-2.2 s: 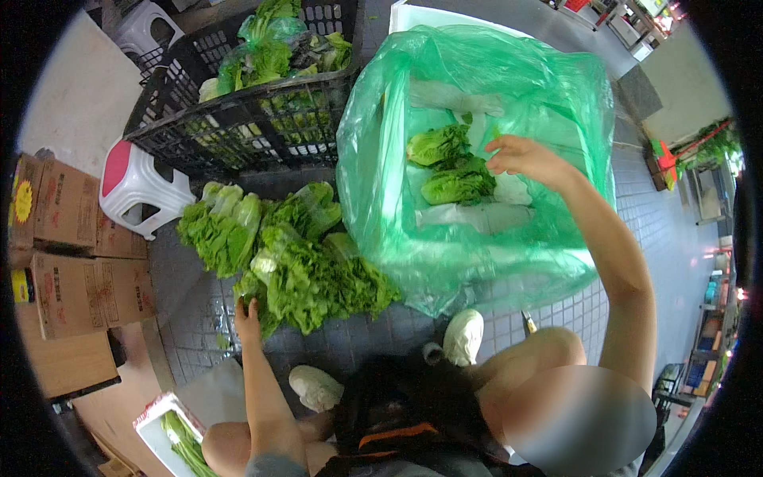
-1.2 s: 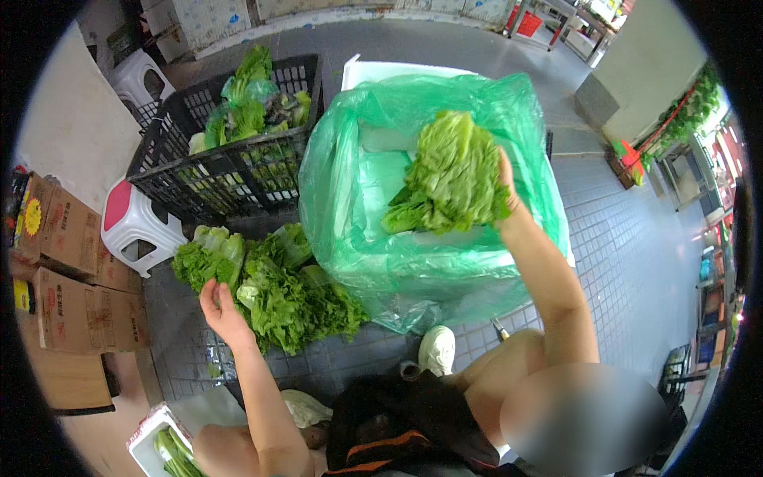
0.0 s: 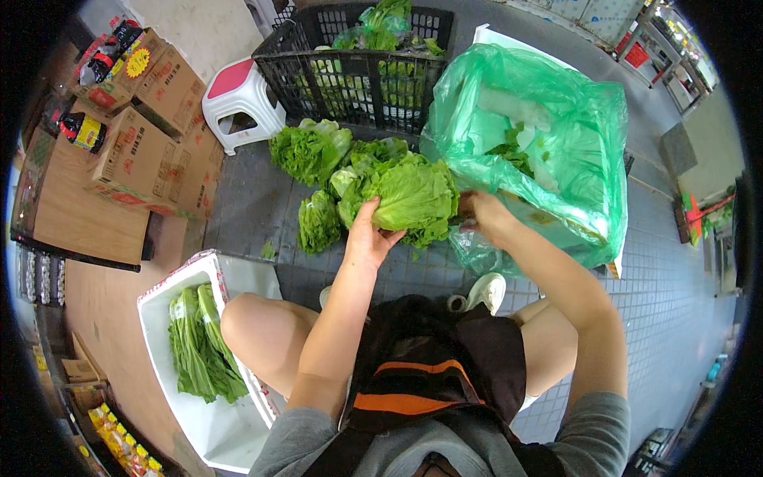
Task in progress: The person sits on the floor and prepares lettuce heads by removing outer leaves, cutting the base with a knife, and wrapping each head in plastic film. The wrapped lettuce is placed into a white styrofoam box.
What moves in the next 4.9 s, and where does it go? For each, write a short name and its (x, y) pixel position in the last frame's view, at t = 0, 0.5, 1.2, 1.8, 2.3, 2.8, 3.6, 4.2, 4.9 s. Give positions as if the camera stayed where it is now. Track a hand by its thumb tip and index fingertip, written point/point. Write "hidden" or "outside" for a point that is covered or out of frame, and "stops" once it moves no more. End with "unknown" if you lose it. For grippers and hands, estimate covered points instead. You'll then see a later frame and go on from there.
green lettuce head: (411, 198) (431, 209) (414, 209) (411, 260) (423, 252) (422, 234) (409, 216) (398, 207) (382, 219)
green lettuce head: (513, 157) (513, 157) (513, 157) (498, 175) (532, 131) (510, 177) (457, 217) (440, 219) hidden
left hand: (375, 194)/(384, 196) (386, 201)/(386, 182) (395, 187)/(387, 187) (417, 258)/(411, 242) (428, 231)/(411, 225) (402, 207)/(401, 208) (409, 216)/(402, 196) (399, 246)/(392, 185) (349, 210)/(377, 195)
right hand: (460, 192)/(451, 193) (462, 178)/(433, 195) (513, 123)/(509, 125) (499, 183)/(497, 161) (548, 122)/(543, 125) (534, 164)/(514, 163) (478, 210)/(463, 198) (448, 235)/(455, 186) (431, 187)/(422, 192)

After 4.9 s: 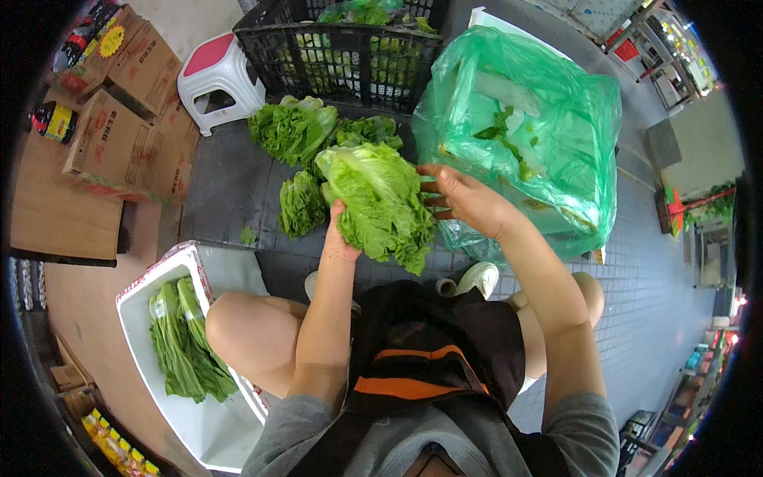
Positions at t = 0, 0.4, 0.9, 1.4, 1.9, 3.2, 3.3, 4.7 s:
green lettuce head: (376, 203) (356, 193) (350, 197) (359, 184) (367, 190) (444, 165) (445, 163) (410, 190)
roll of clear plastic film: (446, 287) (446, 288) (445, 288) (444, 263) (490, 435) (471, 150) (470, 147) (458, 161)
left hand: (342, 194)/(369, 177) (317, 185)/(344, 161) (313, 197)/(328, 164) (319, 180)/(344, 157) (321, 189)/(351, 163) (435, 155)/(414, 148) (437, 154)/(415, 147) (394, 194)/(395, 170)
right hand: (435, 171)/(420, 174) (399, 249)/(410, 225) (452, 294)/(451, 291) (460, 281)/(460, 270) (476, 373)/(472, 398) (457, 162)/(469, 148) (459, 160)/(470, 146) (451, 185)/(457, 168)

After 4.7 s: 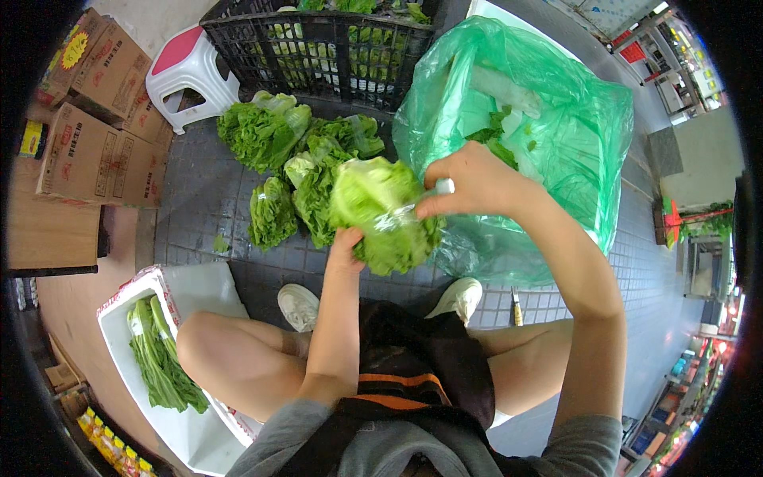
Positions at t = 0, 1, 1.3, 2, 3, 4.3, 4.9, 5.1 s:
green lettuce head: (384, 215) (384, 370) (385, 369) (397, 348) (377, 361) (420, 319) (379, 382) (381, 385)
roll of clear plastic film: (442, 188) (372, 269) (388, 300) (446, 361) (440, 369) (474, 327) (430, 388) (433, 388)
left hand: (362, 225)/(370, 187) (370, 391)/(383, 321) (380, 389)/(373, 328) (380, 366)/(379, 314) (362, 364)/(363, 311) (392, 270)/(414, 272) (373, 361)/(394, 329) (380, 367)/(393, 336)
right hand: (430, 219)/(441, 193) (367, 267)/(364, 250) (382, 302)/(375, 278) (423, 373)/(441, 309) (385, 367)/(434, 348) (436, 303)/(451, 299) (394, 376)/(412, 374) (397, 378)/(411, 377)

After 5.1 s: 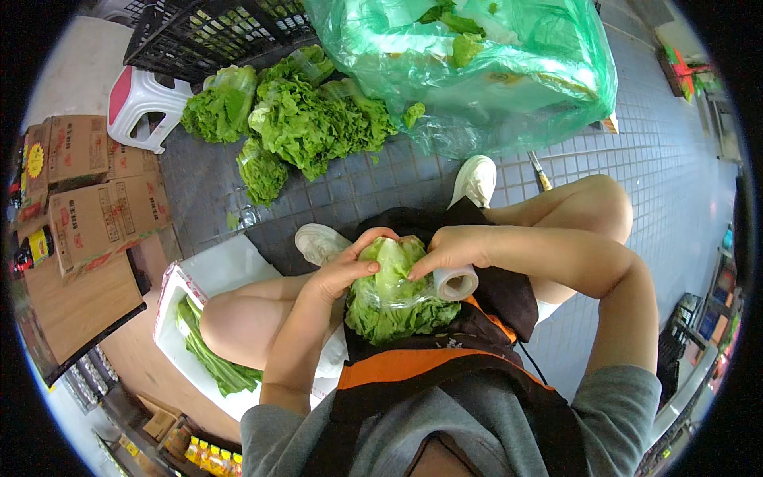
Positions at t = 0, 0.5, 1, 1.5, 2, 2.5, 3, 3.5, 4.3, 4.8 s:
green lettuce head: (396, 292) (392, 279) (385, 267) (365, 259) (382, 251) (368, 244) (378, 244) (358, 248) (328, 258) (333, 270)
roll of clear plastic film: (455, 281) (449, 238) (463, 247) (450, 226) (445, 215) (436, 172) (432, 201) (435, 182) (390, 232) (409, 219)
left hand: (381, 270)/(394, 235) (343, 252)/(368, 220) (324, 245)/(342, 183) (308, 225)/(341, 187) (311, 227)/(371, 198) (295, 226)/(363, 184) (331, 245)/(358, 193) (281, 270)/(337, 190) (281, 283)/(322, 211) (297, 286)/(328, 205)
right hand: (407, 279)/(432, 276) (435, 262)/(427, 232) (425, 241)/(418, 236) (392, 213)/(411, 208) (384, 219)/(414, 193) (407, 212)/(400, 156) (408, 220)/(414, 187) (412, 194)/(408, 173) (364, 211)/(375, 206) (378, 208)/(388, 201)

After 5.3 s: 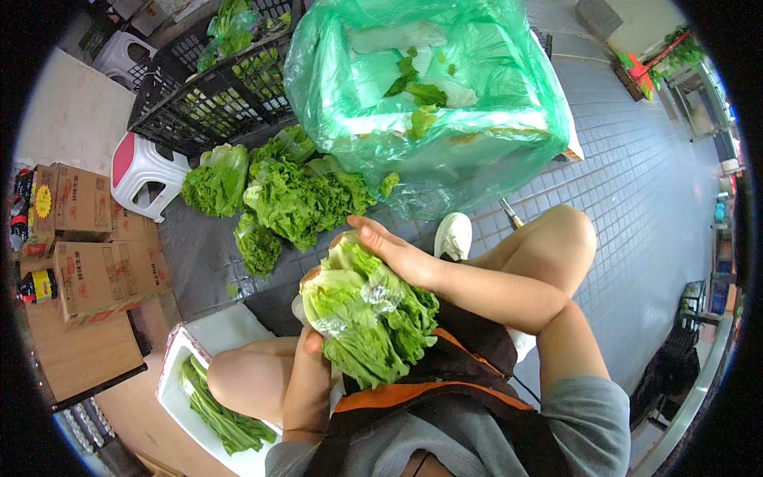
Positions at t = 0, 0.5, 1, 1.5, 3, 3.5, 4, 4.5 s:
green lettuce head: (367, 310) (346, 300) (361, 270) (327, 158) (352, 157) stops
wooden-handled knife: (511, 215) (511, 215) (509, 226) (578, 185) (371, 111) (406, 77) (354, 145) (375, 132)
left hand: (324, 349)/(341, 273) (321, 335)/(302, 247) (329, 300)/(310, 258) (339, 195)/(301, 115) (359, 175)/(328, 119) (361, 176)/(330, 120) stops
right hand: (365, 224)/(348, 222) (486, 144)/(480, 138) (507, 241)/(522, 224) (564, 206)/(562, 209) (399, 117)/(400, 102) (431, 95)/(435, 88) (399, 140)/(394, 121) (407, 131)/(404, 114)

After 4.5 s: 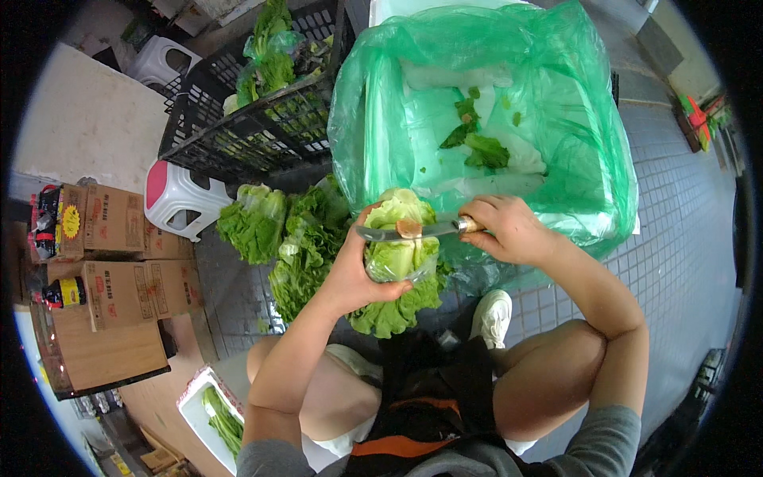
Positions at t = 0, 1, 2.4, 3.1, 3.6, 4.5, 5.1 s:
green lettuce head: (401, 253) (416, 255) (317, 452) (244, 467) hidden hidden hidden
wooden-handled knife: (427, 230) (490, 191) hidden (482, 120) (459, 140) (439, 224) (436, 222)
film-wrapped lettuce bundle: (302, 265) (302, 265) (302, 265) (302, 265) (333, 251) (360, 271) (361, 266)
left hand: (408, 287)/(378, 208) (430, 285)/(393, 203) (297, 452)/(312, 471) (201, 365)/(208, 350) (313, 232)/(307, 259) (357, 265)/(323, 223) (358, 258)/(328, 222)
right hand: (462, 241)/(463, 218) (521, 207)/(528, 190) (526, 34)/(537, 21) (494, 120)/(507, 116) (495, 168)/(497, 159) (469, 243)/(479, 225) (471, 242)/(478, 222)

